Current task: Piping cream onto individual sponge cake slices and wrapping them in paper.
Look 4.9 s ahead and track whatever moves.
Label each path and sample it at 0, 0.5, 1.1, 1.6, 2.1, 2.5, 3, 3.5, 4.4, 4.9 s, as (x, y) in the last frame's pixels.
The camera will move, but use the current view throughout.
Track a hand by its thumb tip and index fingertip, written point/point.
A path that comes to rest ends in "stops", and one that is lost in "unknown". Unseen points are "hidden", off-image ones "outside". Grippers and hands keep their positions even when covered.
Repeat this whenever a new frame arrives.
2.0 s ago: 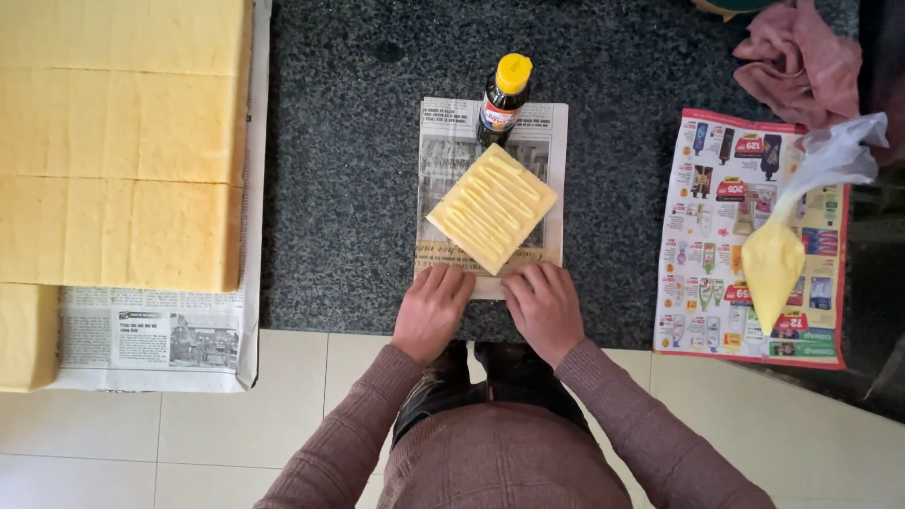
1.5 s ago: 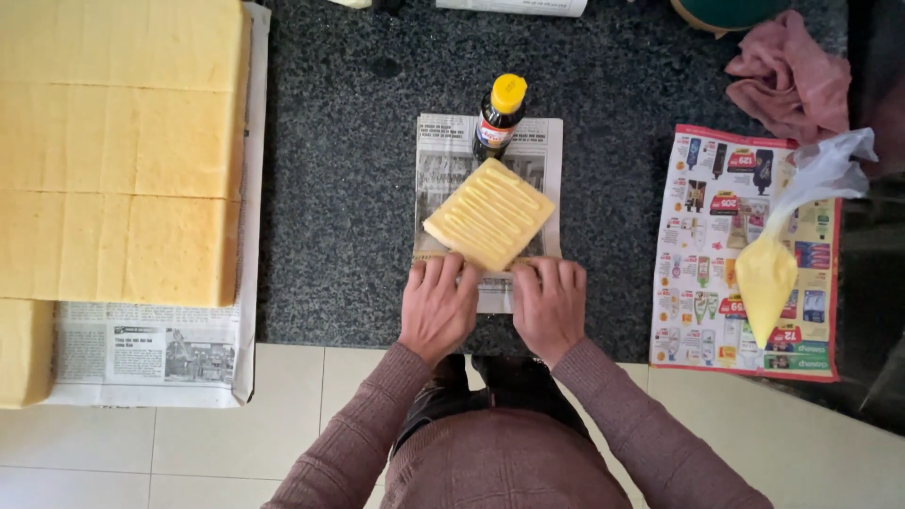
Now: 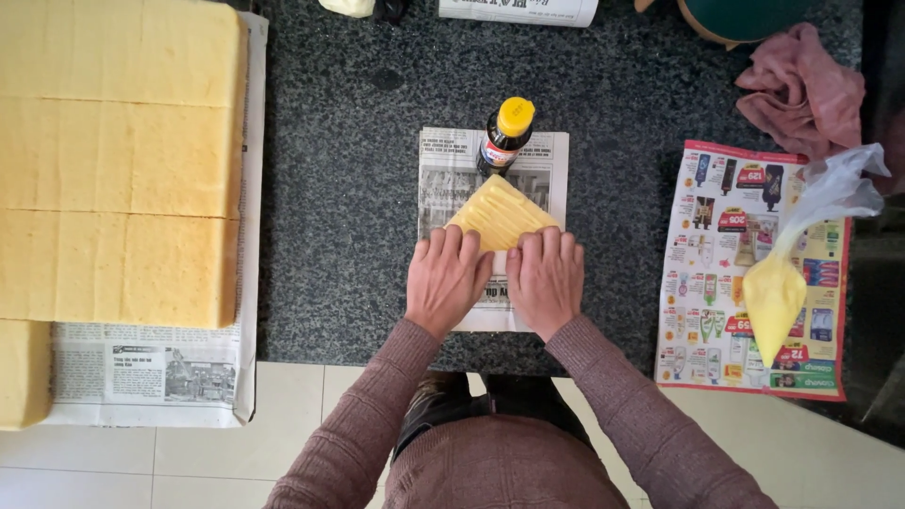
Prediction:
dark sauce bottle with yellow cap: (505, 139) (505, 139) (505, 139) (505, 139) (505, 139) (505, 139) (505, 139) (503, 130) (293, 60) (293, 60)
square sponge cake slice: (501, 219) (501, 218) (500, 208) (499, 200) (497, 189) (496, 181) hidden hidden (494, 176) (492, 175)
newspaper wrapping sheet: (492, 195) (494, 195) (494, 189) (494, 188) (495, 202) (496, 192) (496, 180) (498, 175) (491, 176) (491, 177)
left hand: (492, 253)/(471, 240) (492, 251)/(471, 237) (493, 237)/(472, 219) (494, 221)/(473, 202) (494, 201)/(471, 186) (494, 187)/(471, 175) (495, 178)/(472, 161) (525, 145)/(494, 111) (441, 155)/(425, 140) (484, 166)/(462, 172)
right hand: (512, 251)/(524, 253) (513, 249)/(524, 251) (513, 233)/(525, 235) (512, 217)/(527, 219) (510, 192)/(525, 200) (509, 180)/(527, 186) (509, 172)/(521, 183) (508, 177)/(521, 188) (500, 167)/(517, 182) (503, 167)/(517, 179)

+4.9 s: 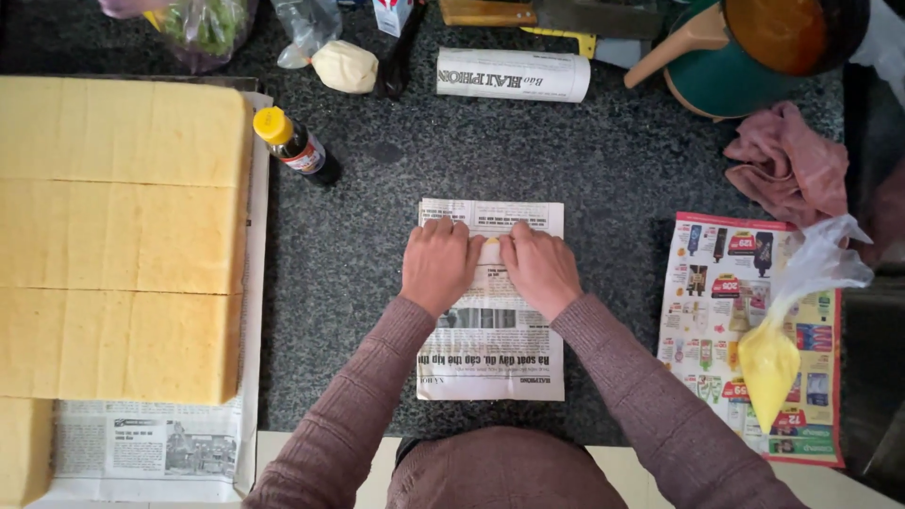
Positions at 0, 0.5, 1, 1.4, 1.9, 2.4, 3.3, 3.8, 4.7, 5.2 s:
left hand: (482, 240)/(461, 243) (483, 224)/(461, 228) (482, 219)/(462, 220) (480, 218)/(465, 215) (511, 282)/(509, 244) (430, 247)/(414, 271) (506, 287)/(507, 240) (501, 283)/(511, 232) (494, 273)/(500, 228) (487, 275)/(497, 228)
right hand: (501, 241)/(515, 250) (502, 227)/(516, 232) (506, 221)/(518, 222) (500, 221)/(514, 220) (496, 220)/(514, 219) (498, 219)/(515, 219) (494, 216)/(513, 214) (500, 205)/(519, 191) (493, 285)/(494, 206) (495, 277)/(496, 209)

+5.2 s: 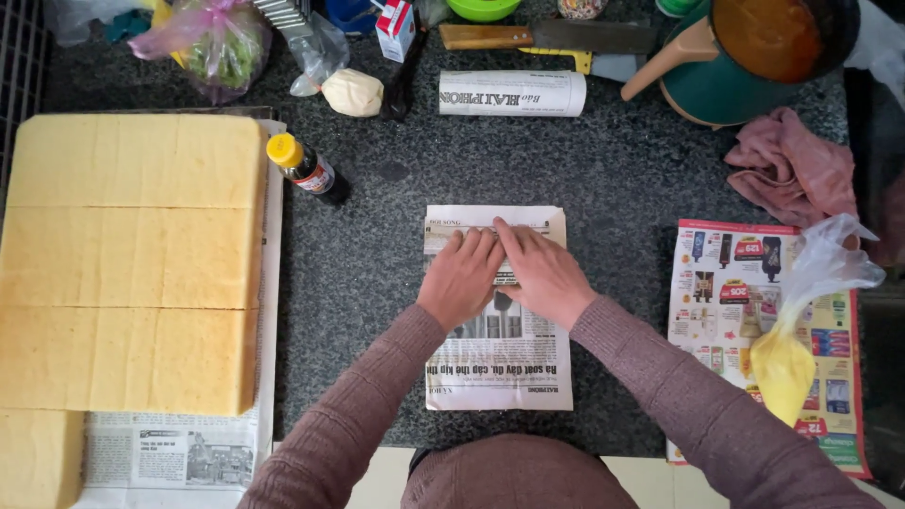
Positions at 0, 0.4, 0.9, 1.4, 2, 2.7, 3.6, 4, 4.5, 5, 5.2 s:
newspaper wrapping sheet: (498, 249) (498, 248) (499, 252) (499, 254) (493, 249) (505, 244) (497, 230) (494, 229) (498, 171) (503, 145) (506, 142)
left hand: (492, 286)/(498, 241) (491, 286)/(498, 239) (490, 285)/(493, 244) (495, 284)/(492, 240) (499, 275)/(486, 215) (494, 257)/(466, 184) (490, 250)/(503, 228) (489, 233)/(501, 224) (497, 164)/(508, 156) (502, 133)/(518, 120) (499, 143)/(516, 125)
right hand: (499, 289)/(497, 222) (497, 287)/(495, 219) (496, 288)/(492, 219) (497, 290)/(492, 217) (486, 285)/(492, 210) (502, 256)/(521, 198) (521, 213)/(570, 175) (511, 310)/(520, 299) stops

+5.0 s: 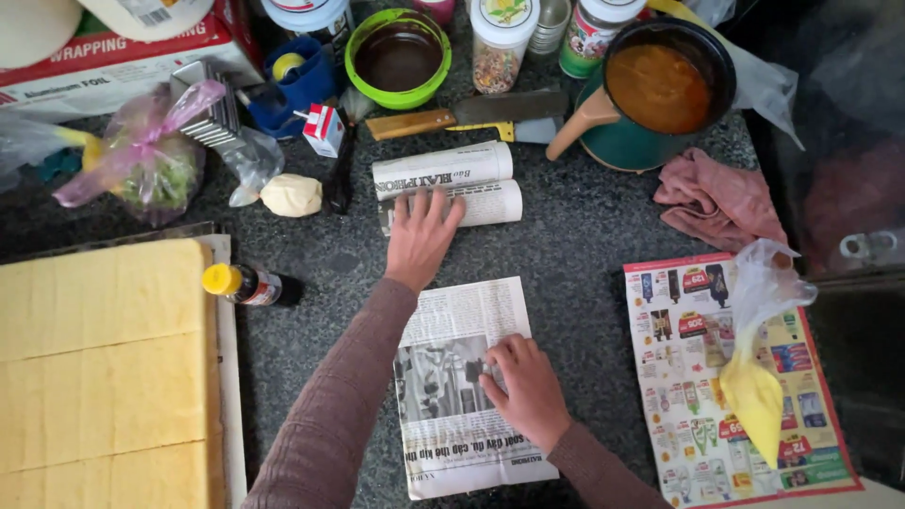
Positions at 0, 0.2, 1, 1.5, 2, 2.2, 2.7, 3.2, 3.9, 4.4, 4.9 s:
square sponge cake slice: outside outside outside outside outside outside outside outside outside outside (493, 397)
left hand: (442, 211)/(453, 199) (440, 222)/(452, 205) (437, 461)/(429, 432) (454, 458)/(444, 433) outside/(394, 486) outside outside outside outside outside (443, 423)/(415, 380)
right hand: (482, 373)/(490, 369) (482, 373)/(491, 369) (490, 376)/(499, 358) (503, 377)/(512, 357) (501, 383)/(505, 363) (416, 440)/(416, 419) outside outside outside (211, 506)/(237, 479) (529, 378)/(539, 370)

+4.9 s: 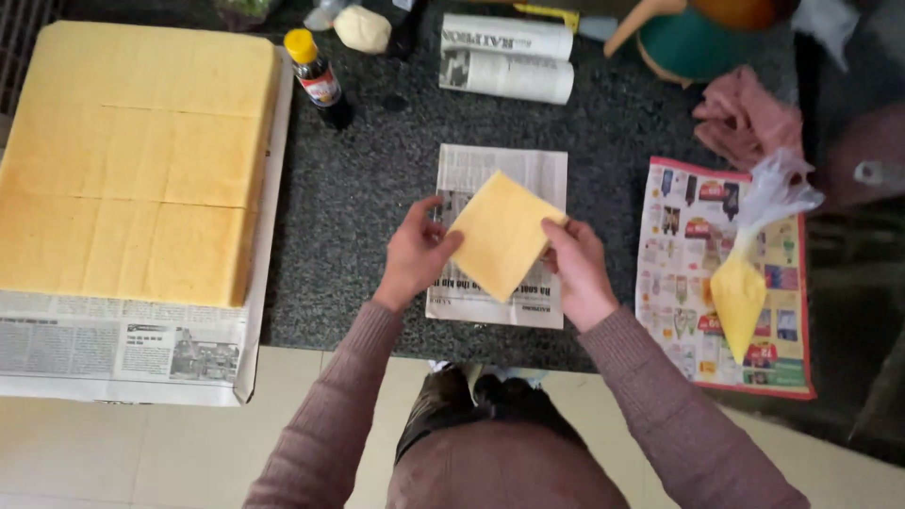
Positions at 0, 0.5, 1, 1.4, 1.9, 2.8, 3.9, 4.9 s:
piping bag of yellow cream: (740, 280) (740, 280) (740, 280) (740, 280) (740, 280) (740, 280) (486, 233) (457, 289)
left hand: (456, 240)/(437, 204) (462, 240)/(450, 209) (461, 243)/(450, 223) (463, 241)/(453, 224) (463, 244)/(453, 226) (486, 273)/(486, 245) (554, 173)/(597, 221) (483, 175)/(518, 225)
right hand: (540, 222)/(549, 225) (539, 230)/(548, 234) (535, 232)/(544, 235) (540, 232)/(551, 234) (547, 238)/(557, 227) (675, 249)/(700, 240) (576, 269)/(598, 186) (599, 189)/(586, 184)

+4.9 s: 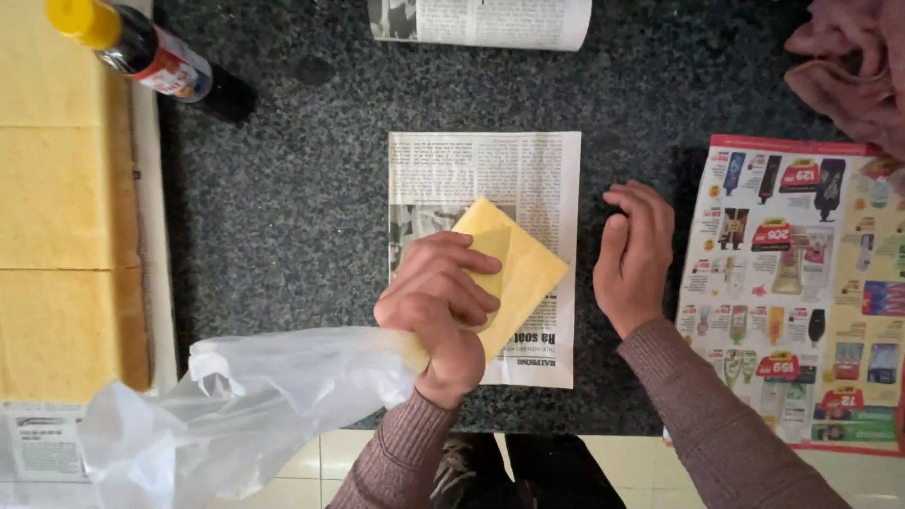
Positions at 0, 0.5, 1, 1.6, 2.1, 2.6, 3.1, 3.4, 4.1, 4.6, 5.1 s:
piping bag of yellow cream: (428, 332) (424, 329) (407, 344) (417, 378) (426, 411) (354, 396) (310, 383) (254, 429) (824, 313) (797, 302) (797, 302)
newspaper sheet with photo and headline: (482, 256) (482, 256) (482, 256) (482, 256) (482, 256) (482, 256) (482, 256) (482, 256) (482, 256) (482, 256) (477, 278)
left hand: (403, 295)/(486, 332) (414, 291)/(484, 326) (410, 314)/(474, 344) (329, 351)/(421, 354) (327, 367)/(415, 382) (301, 377)/(385, 393) (260, 365)/(343, 391) (163, 419)/(300, 405) (632, 459)/(572, 341) (396, 350)/(373, 341) (404, 377)/(388, 383)
right hand: (624, 214)/(603, 196) (625, 214)/(603, 197) (624, 218)/(605, 198) (619, 218)/(603, 200) (619, 219)/(601, 202) (606, 224)/(602, 198) (606, 222)/(602, 199) (621, 216)/(612, 193) (778, 370)/(849, 321) (598, 371)/(605, 343) (527, 412)/(538, 405)

